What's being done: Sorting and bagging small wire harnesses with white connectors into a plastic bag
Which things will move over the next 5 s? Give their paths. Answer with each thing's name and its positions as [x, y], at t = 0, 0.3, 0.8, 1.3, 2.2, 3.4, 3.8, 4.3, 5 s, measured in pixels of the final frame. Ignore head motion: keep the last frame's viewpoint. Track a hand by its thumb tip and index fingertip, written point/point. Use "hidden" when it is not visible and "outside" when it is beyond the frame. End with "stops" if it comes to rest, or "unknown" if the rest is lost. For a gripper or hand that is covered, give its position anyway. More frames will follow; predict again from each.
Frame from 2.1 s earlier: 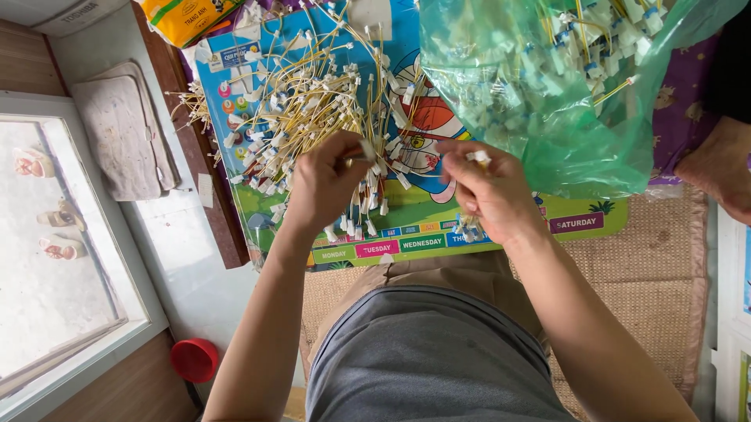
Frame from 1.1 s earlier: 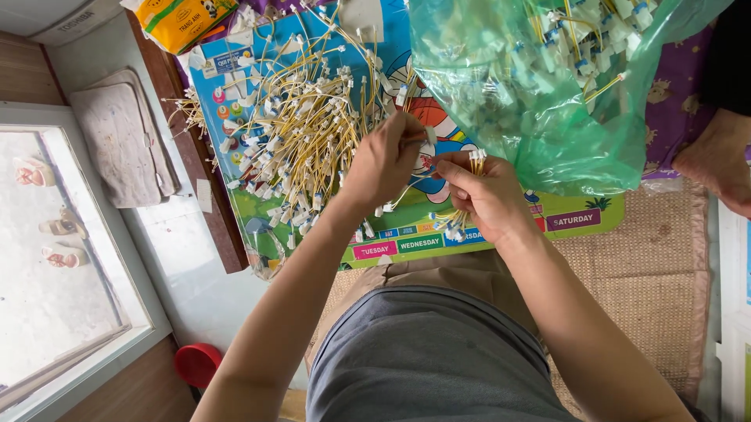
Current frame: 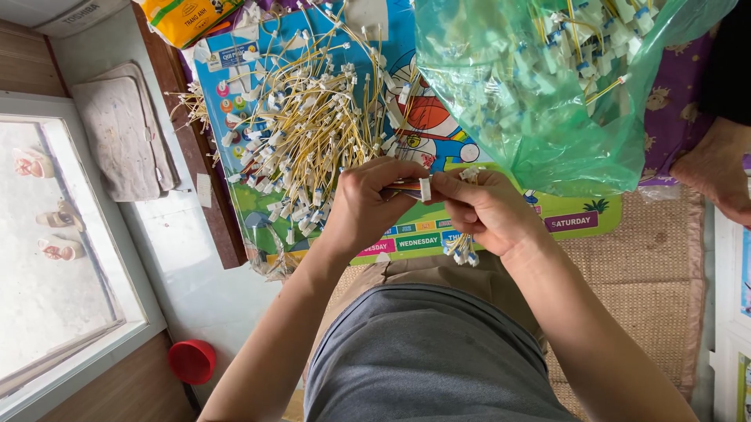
bundle of yellow wire harnesses: [466, 213] [471, 207] [477, 208] [471, 199] [477, 194] [469, 196] [471, 198] [466, 205] [471, 208]
wire harness with white connectors: [415, 189] [415, 191] [431, 192] [444, 231] hidden hidden hidden hidden hidden
wire harness with white connectors: hidden hidden hidden [350, 126] [395, 160] [438, 158] [441, 166] [422, 183] [420, 198]
left hand: [416, 187]/[425, 173] [417, 189]/[429, 177] [436, 194]/[444, 174] [369, 133]/[352, 132] [397, 165]/[407, 162] [438, 168]/[437, 155] [435, 169]/[443, 160] [424, 181]/[435, 169] [421, 185]/[434, 179]
right hand: [438, 183]/[432, 186] [437, 185]/[435, 188] [441, 191]/[438, 192] [459, 156]/[462, 160] [441, 174]/[436, 171] [443, 169]/[443, 169] [446, 165]/[443, 166] [440, 180]/[436, 181] [441, 186]/[435, 185]

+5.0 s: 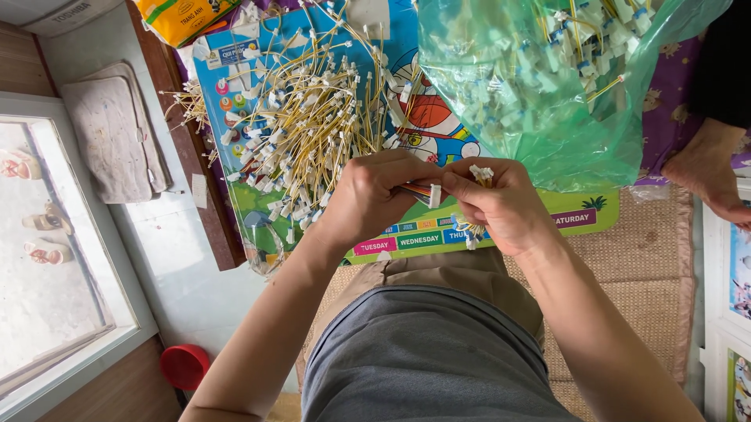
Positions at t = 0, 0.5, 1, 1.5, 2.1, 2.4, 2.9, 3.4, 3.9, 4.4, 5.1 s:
bundle of yellow wire harnesses: [476, 204] [481, 203] [481, 195] [515, 190] [485, 204] [491, 202] [485, 200] [470, 207] [479, 195] [478, 193] [490, 194]
wire harness with white connectors: [426, 193] [426, 182] [442, 173] [513, 223] hidden hidden hidden hidden hidden hidden hidden
wire harness with white connectors: hidden hidden hidden [419, 171] [432, 150] [423, 122] [431, 131] [439, 144] [430, 161] [425, 179] [443, 178]
left hand: [429, 180]/[442, 173] [421, 181]/[439, 159] [430, 174]/[424, 146] [417, 177]/[421, 171] [430, 160]/[433, 151] [423, 134]/[422, 126] [429, 138]/[427, 130] [434, 152]/[444, 147] [429, 162]/[443, 149] [427, 164]/[438, 159] [447, 180]/[454, 162]
right hand: [446, 182]/[440, 181] [446, 184]/[440, 184] [466, 173]/[466, 178] [502, 143]/[499, 154] [445, 183]/[447, 189] [458, 183]/[457, 183] [452, 164]/[452, 170] [452, 161]/[441, 161] [450, 171]/[444, 157] [447, 170]/[440, 171] [455, 173]/[445, 168]

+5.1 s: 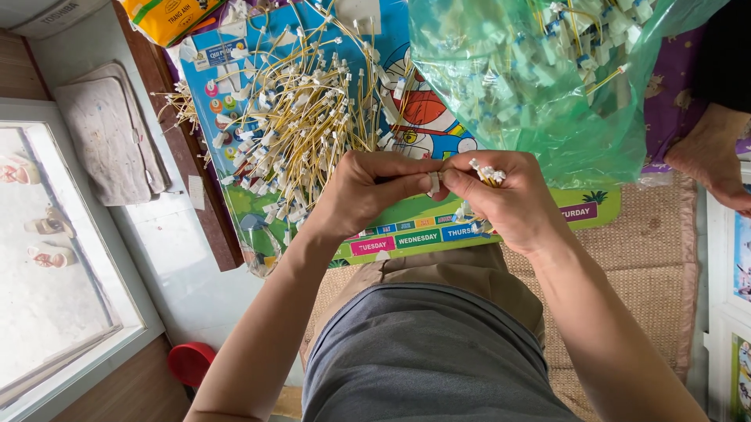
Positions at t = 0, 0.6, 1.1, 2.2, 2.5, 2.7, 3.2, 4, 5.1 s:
bundle of yellow wire harnesses: [482, 197] [510, 194] [537, 188] [516, 198] [491, 191] [486, 195] [486, 203] [484, 206] [473, 205]
wire harness with white connectors: [433, 182] [455, 186] hidden hidden hidden hidden hidden hidden hidden
wire harness with white connectors: hidden hidden hidden [423, 103] [450, 148] [440, 166] [426, 187] [439, 189] hidden
left hand: [437, 185]/[444, 166] [428, 182]/[416, 160] [412, 173]/[417, 162] [429, 109]/[435, 112] [448, 152]/[454, 143] [440, 166]/[447, 155] [434, 183]/[444, 170] [439, 192]/[449, 176] [410, 185]/[418, 183]
right hand: [446, 176]/[436, 171] [487, 162]/[485, 168] [536, 143]/[536, 157] [487, 171]/[482, 166] [460, 158]/[457, 159] [452, 168]/[451, 162] [452, 178]/[446, 174] [447, 186]/[438, 183] [436, 178]/[435, 177]

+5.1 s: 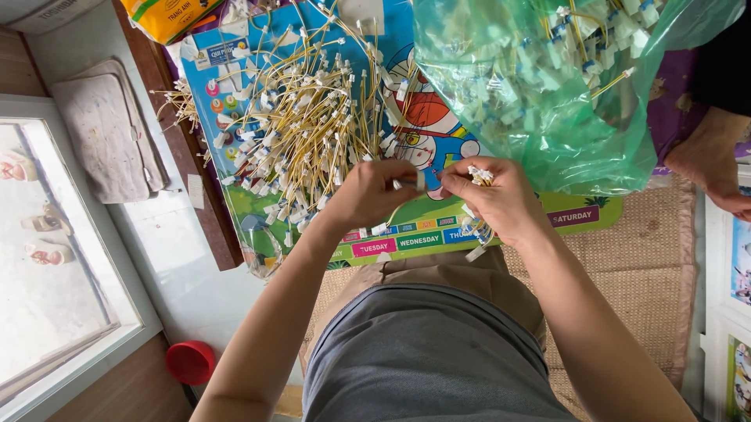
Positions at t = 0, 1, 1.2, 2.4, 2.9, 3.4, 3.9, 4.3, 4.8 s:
bundle of yellow wire harnesses: [479, 206] [469, 211] [471, 212] [477, 213] [480, 212] [482, 203] [474, 212] [493, 189] [480, 182]
wire harness with white connectors: [413, 182] [425, 179] [425, 183] [423, 200] [435, 199] [451, 198] hidden hidden hidden
wire harness with white connectors: hidden hidden hidden hidden hidden hidden hidden [337, 157] [407, 185]
left hand: [415, 186]/[422, 183] [430, 187]/[434, 172] [430, 186]/[434, 172] [424, 202]/[436, 187] [434, 203]/[439, 184] [471, 238]/[454, 189] [456, 245]/[458, 244] [345, 157]/[338, 151] [406, 182]/[412, 173]
right hand: [442, 179]/[441, 178] [438, 182]/[436, 181] [439, 184]/[436, 180] [442, 193]/[438, 192] [439, 190]/[433, 192] [478, 164]/[472, 166] [458, 177]/[415, 177] [462, 173]/[449, 154] [443, 168]/[439, 158]

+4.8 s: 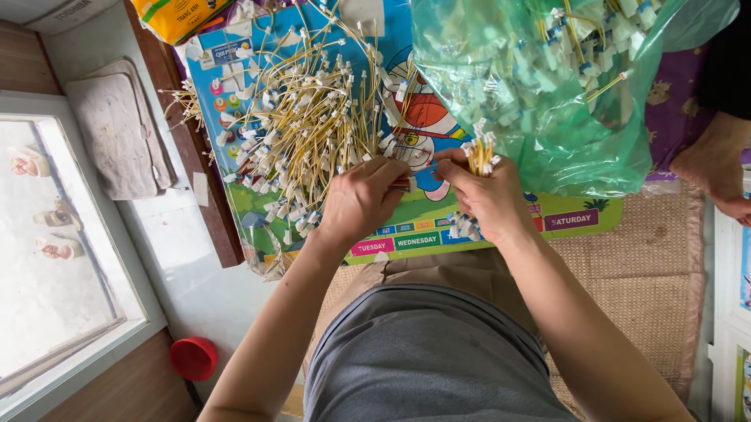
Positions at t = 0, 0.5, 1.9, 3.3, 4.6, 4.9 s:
bundle of yellow wire harnesses: [475, 182] [490, 199] [481, 194] [473, 192] [470, 199] [474, 203]
wire harness with white connectors: [404, 184] [410, 152] [414, 180] [415, 190] [417, 219] [419, 222]
left hand: [402, 181]/[409, 172] [402, 158]/[407, 154] [422, 186]/[428, 174] [421, 184]/[426, 175] [418, 198]/[423, 192] [424, 203]/[430, 192]
right hand: [439, 167]/[435, 157] [453, 195]/[451, 189] [443, 188]/[435, 181] [430, 185]/[432, 181] [432, 196]/[428, 196] [439, 197]/[434, 201]

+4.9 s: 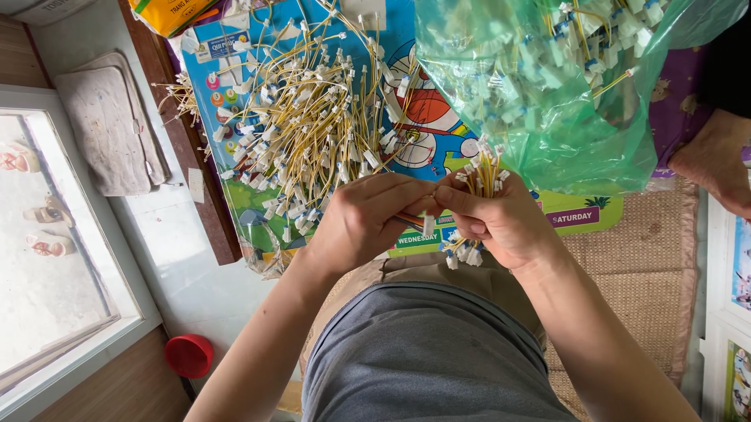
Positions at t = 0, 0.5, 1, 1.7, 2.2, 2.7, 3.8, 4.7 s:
bundle of yellow wire harnesses: [478, 202] [475, 205] [509, 180] [490, 190] [486, 202] [469, 205] [472, 207] [487, 192]
wire harness with white connectors: [422, 222] [427, 207] [449, 212] [504, 248] [494, 253] [472, 254] [480, 261] [486, 251]
wire harness with white connectors: hidden hidden [386, 158] [397, 184] [412, 147] [431, 173] [417, 204] hidden
left hand: [429, 203]/[434, 191] [427, 209]/[435, 187] [386, 166]/[385, 156] [406, 194]/[411, 197] [409, 150]/[410, 149] [434, 179]/[433, 167] [418, 190]/[431, 185] [340, 148]/[303, 101]
right hand: [442, 195]/[437, 200] [436, 203]/[432, 202] [487, 169]/[491, 177] [475, 156]/[469, 154] [454, 184]/[452, 182] [442, 182]/[437, 184] [437, 189]/[434, 195] [457, 173]/[464, 179]

